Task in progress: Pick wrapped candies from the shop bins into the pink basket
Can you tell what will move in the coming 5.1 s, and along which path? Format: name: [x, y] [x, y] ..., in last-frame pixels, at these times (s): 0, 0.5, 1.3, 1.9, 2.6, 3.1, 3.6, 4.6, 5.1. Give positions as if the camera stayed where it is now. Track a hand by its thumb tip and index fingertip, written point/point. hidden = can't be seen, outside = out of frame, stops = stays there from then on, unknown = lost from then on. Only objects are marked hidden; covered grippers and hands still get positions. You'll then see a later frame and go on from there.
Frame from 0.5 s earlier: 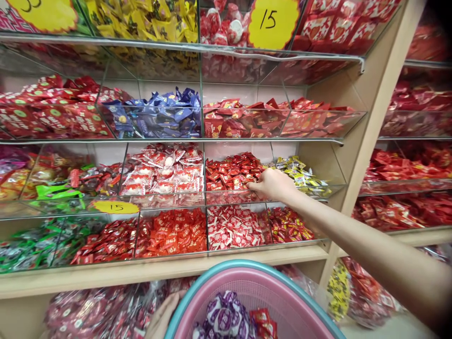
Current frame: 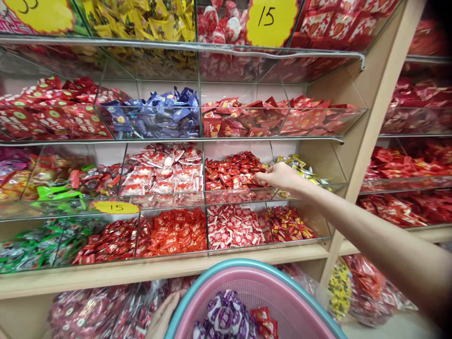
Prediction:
pink basket nested in a blue basket: hidden [253, 319] outside [251, 330] [252, 317] hidden hidden [251, 329] [253, 325]
red wrapped candy: [257, 176] [261, 174] [266, 308] hidden hidden hidden hidden hidden hidden
red wrapped candy: hidden hidden hidden hidden hidden [250, 179] [263, 176] [255, 304] hidden
right hand: [256, 176]/[265, 184] [258, 172]/[267, 181] [267, 307]/[272, 307] [258, 278]/[261, 277] [251, 182]/[258, 183] [252, 181]/[256, 181] [266, 181]/[272, 192] [261, 290]/[264, 293] [237, 179]/[247, 181]

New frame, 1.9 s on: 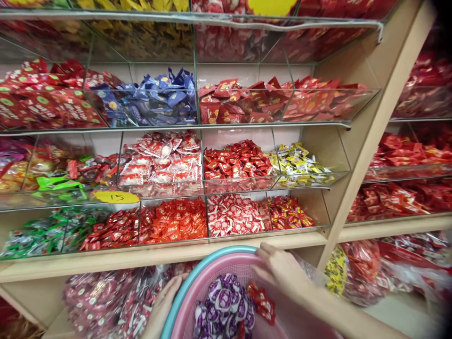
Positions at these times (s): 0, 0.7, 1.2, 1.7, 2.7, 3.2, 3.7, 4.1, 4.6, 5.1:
pink basket nested in a blue basket: [249, 309] [250, 297] hidden hidden [249, 308] [250, 305] [251, 299] [250, 298] [252, 302] [262, 333]
red wrapped candy: hidden hidden [250, 168] [263, 163] [253, 286] hidden hidden hidden hidden hidden
red wrapped candy: hidden hidden hidden hidden hidden hidden hidden hidden [237, 165] [263, 233]
right hand: [256, 263]/[259, 262] [250, 171]/[258, 172] [251, 169]/[256, 169] [265, 168]/[272, 180] [259, 274]/[261, 276] [236, 168]/[246, 170] [234, 173]/[240, 169] [229, 172]/[239, 166] [235, 169]/[244, 167] [264, 235]/[270, 240]

